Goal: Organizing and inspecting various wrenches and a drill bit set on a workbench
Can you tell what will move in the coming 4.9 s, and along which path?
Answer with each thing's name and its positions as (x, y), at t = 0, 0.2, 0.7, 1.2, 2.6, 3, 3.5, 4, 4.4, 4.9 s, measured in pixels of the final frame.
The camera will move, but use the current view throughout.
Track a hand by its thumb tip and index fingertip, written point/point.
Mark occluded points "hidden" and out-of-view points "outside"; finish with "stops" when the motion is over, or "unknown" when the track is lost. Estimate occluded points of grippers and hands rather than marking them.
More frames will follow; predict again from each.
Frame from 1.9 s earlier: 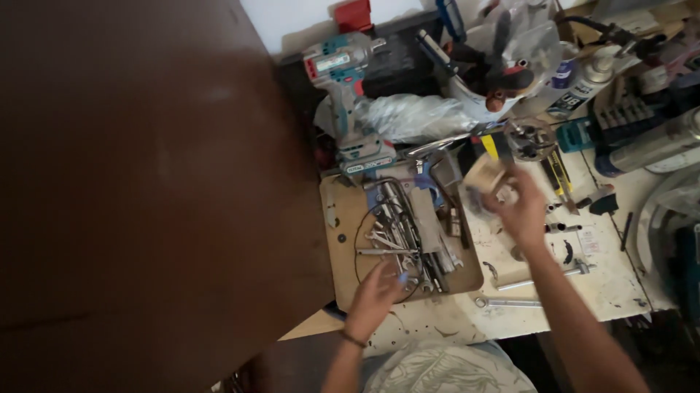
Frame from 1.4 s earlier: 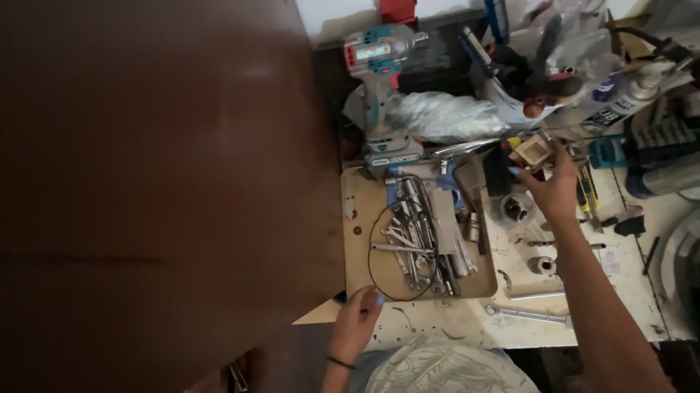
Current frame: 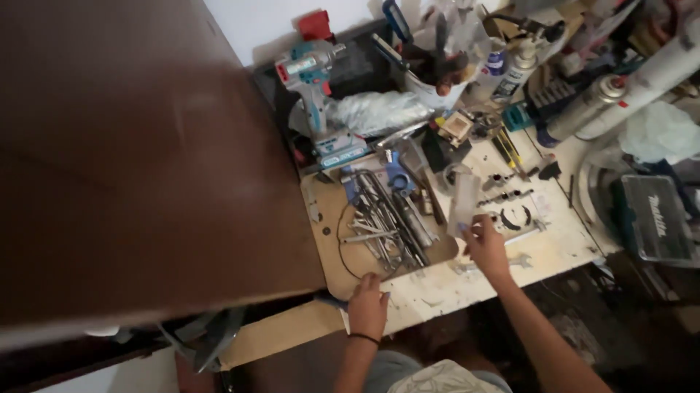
long translucent plastic case: (464, 203) (487, 222) (492, 235) (476, 233) stops
thin black cable loop: (365, 238) (365, 238) (365, 238) (365, 238) (529, 118) (485, 143) stops
silver tubular socket wrench: (369, 237) (369, 237) (369, 237) (369, 237) (369, 237) (369, 237) (365, 230) (468, 235) (544, 227) (518, 205)
left hand: (387, 295)/(379, 278) (390, 299)/(383, 281) (375, 279)/(372, 263) (353, 275)/(351, 281) (378, 276)/(378, 270) (379, 279)/(379, 271) (381, 290)/(376, 290) (373, 289)/(368, 290) (381, 292)/(379, 284) (363, 289)/(357, 285)
right hand: (462, 228)/(473, 228) (492, 244)/(497, 241) (512, 264)/(518, 251) (422, 266)/(416, 256) (569, 115)/(569, 116) (448, 211)/(437, 202) (368, 238)/(371, 232) (473, 242)/(464, 241) (545, 240)/(532, 244) (529, 223)/(532, 226)

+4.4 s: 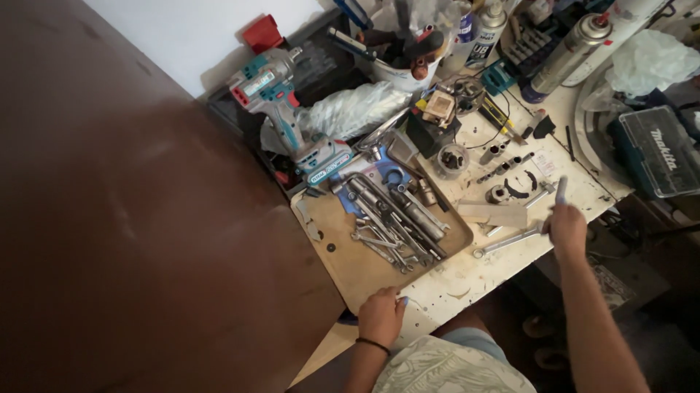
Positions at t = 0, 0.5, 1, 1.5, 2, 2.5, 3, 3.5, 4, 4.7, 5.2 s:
silver tubular socket wrench: (561, 194) (528, 177) (515, 171) stops
small silver combination wrench: hidden hidden hidden (380, 252) (481, 318) (512, 343) (539, 361) (593, 365) (590, 366) (370, 272) (339, 279)
left hand: (405, 299)/(400, 289) (384, 298)/(377, 295) (384, 301)/(379, 296) (401, 271)/(392, 252) (476, 284)/(496, 264) (510, 310)/(525, 291) (484, 309)/(496, 293) (507, 340)/(536, 319) (501, 334)/(525, 317) (363, 248)/(366, 231) (388, 296)/(391, 282)
right hand: (560, 203)/(546, 210) (537, 189)/(540, 189) (397, 251)/(404, 254) (418, 273)/(410, 269) (502, 334)/(482, 307) (555, 347)/(517, 328) (588, 322)/(578, 315) (651, 315)/(641, 328) (659, 311)/(659, 326) (393, 270)/(391, 267) (363, 279)/(367, 282)

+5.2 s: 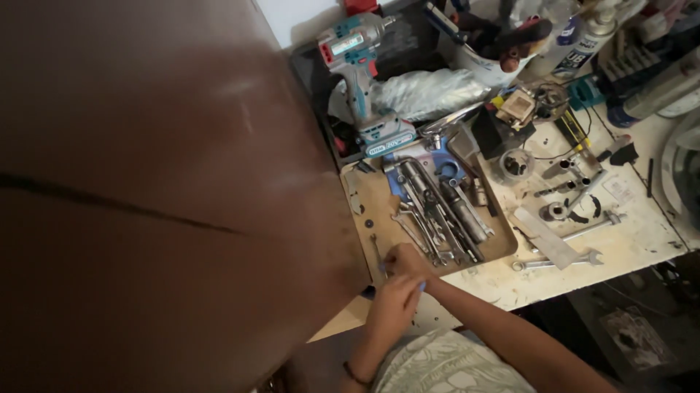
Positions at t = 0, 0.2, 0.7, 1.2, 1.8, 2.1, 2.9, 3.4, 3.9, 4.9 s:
tarnished silver combination wrench: (408, 231) (408, 231) (406, 232) (469, 214) outside outside outside outside outside outside
left hand: (422, 285)/(427, 273) (429, 303)/(439, 293) (434, 329)/(434, 308) (465, 265)/(460, 240) (602, 288)/(599, 289) (627, 299)/(612, 300) (628, 306)/(652, 283) (632, 322)/(586, 334) (633, 324)/(592, 349) (602, 305)/(568, 336)
right hand: (394, 265)/(398, 269) (380, 269)/(391, 268) (418, 241)/(418, 233) (464, 227)/(459, 217) outside outside outside outside outside outside

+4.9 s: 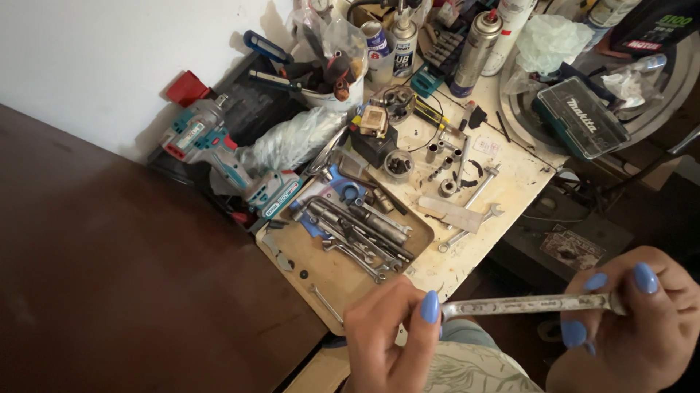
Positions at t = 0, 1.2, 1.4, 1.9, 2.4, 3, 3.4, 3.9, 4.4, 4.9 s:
tarnished silver combination wrench: (529, 305) (460, 250) (443, 256) (346, 276) (331, 295) (326, 297) (325, 297) (325, 298) stops
bright silver combination wrench: (354, 259) (354, 259) (354, 259) (354, 259) (354, 259) (354, 259) (354, 259) (354, 259) (352, 258) (447, 211)
left hand: (431, 298)/(434, 330) (428, 293)/(437, 304) (417, 300)/(432, 311) (388, 326)/(388, 340) (389, 340)/(394, 340) (392, 341)/(400, 337) (345, 359)/(356, 357) (359, 347)/(357, 362) (382, 317)/(374, 331) (439, 265)/(448, 272)
right hand: (637, 273)/(593, 288) (506, 207)/(494, 201) (492, 211)/(490, 200) (343, 250)/(338, 246) (321, 276)/(323, 278) (329, 282)/(327, 278) (342, 312)/(338, 307) (349, 315)/(347, 314) (378, 268)/(381, 269) (447, 240)/(431, 234)

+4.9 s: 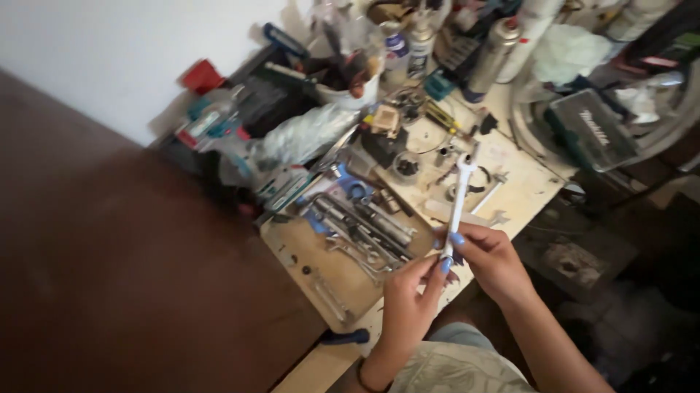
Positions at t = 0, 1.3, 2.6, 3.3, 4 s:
bright silver combination wrench: (457, 207) (517, 228) (334, 266) (330, 287) (336, 280)
left hand: (445, 262)/(453, 270) (487, 296)/(489, 288) (472, 345)/(462, 352) (477, 347)/(471, 347) (473, 349)/(467, 348)
right hand: (453, 239)/(437, 233) (506, 262)/(479, 250) (340, 277)/(345, 281) (347, 290)/(351, 290) (348, 290)/(348, 283)

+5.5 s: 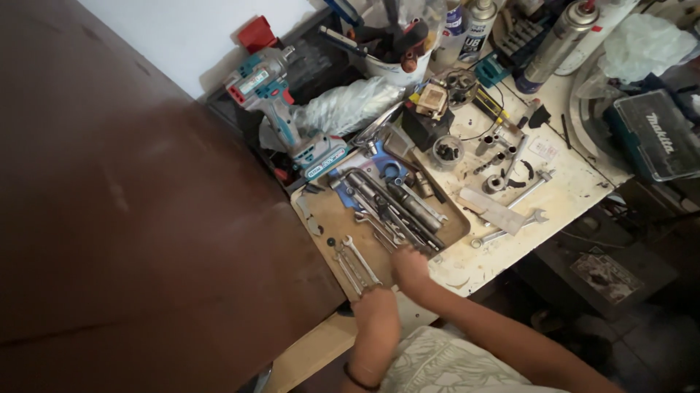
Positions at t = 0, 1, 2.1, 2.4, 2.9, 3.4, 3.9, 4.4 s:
tarnished silver combination wrench: (352, 269) (352, 269) (352, 269) (352, 269) (352, 269) (358, 275) (365, 256) (359, 253)
bright silver combination wrench: (362, 261) (362, 261) (362, 261) (362, 261) (362, 261) (362, 263) (379, 245) (377, 242)
slim silver combination wrench: (387, 242) (639, 278) (642, 298) (634, 299) (432, 271) (449, 290) (392, 272) (356, 269)
left hand: (379, 302)/(387, 305) (605, 305)/(627, 278) (548, 281)/(514, 322) (553, 284)/(523, 325) (449, 301)/(442, 308) (457, 322)/(458, 337) (408, 294)/(412, 302) (368, 295)/(371, 295)
right hand: (402, 261)/(407, 247) outside outside outside (418, 219)/(397, 231) (355, 287)/(338, 264) (368, 264)/(354, 245) (357, 260)/(360, 258)

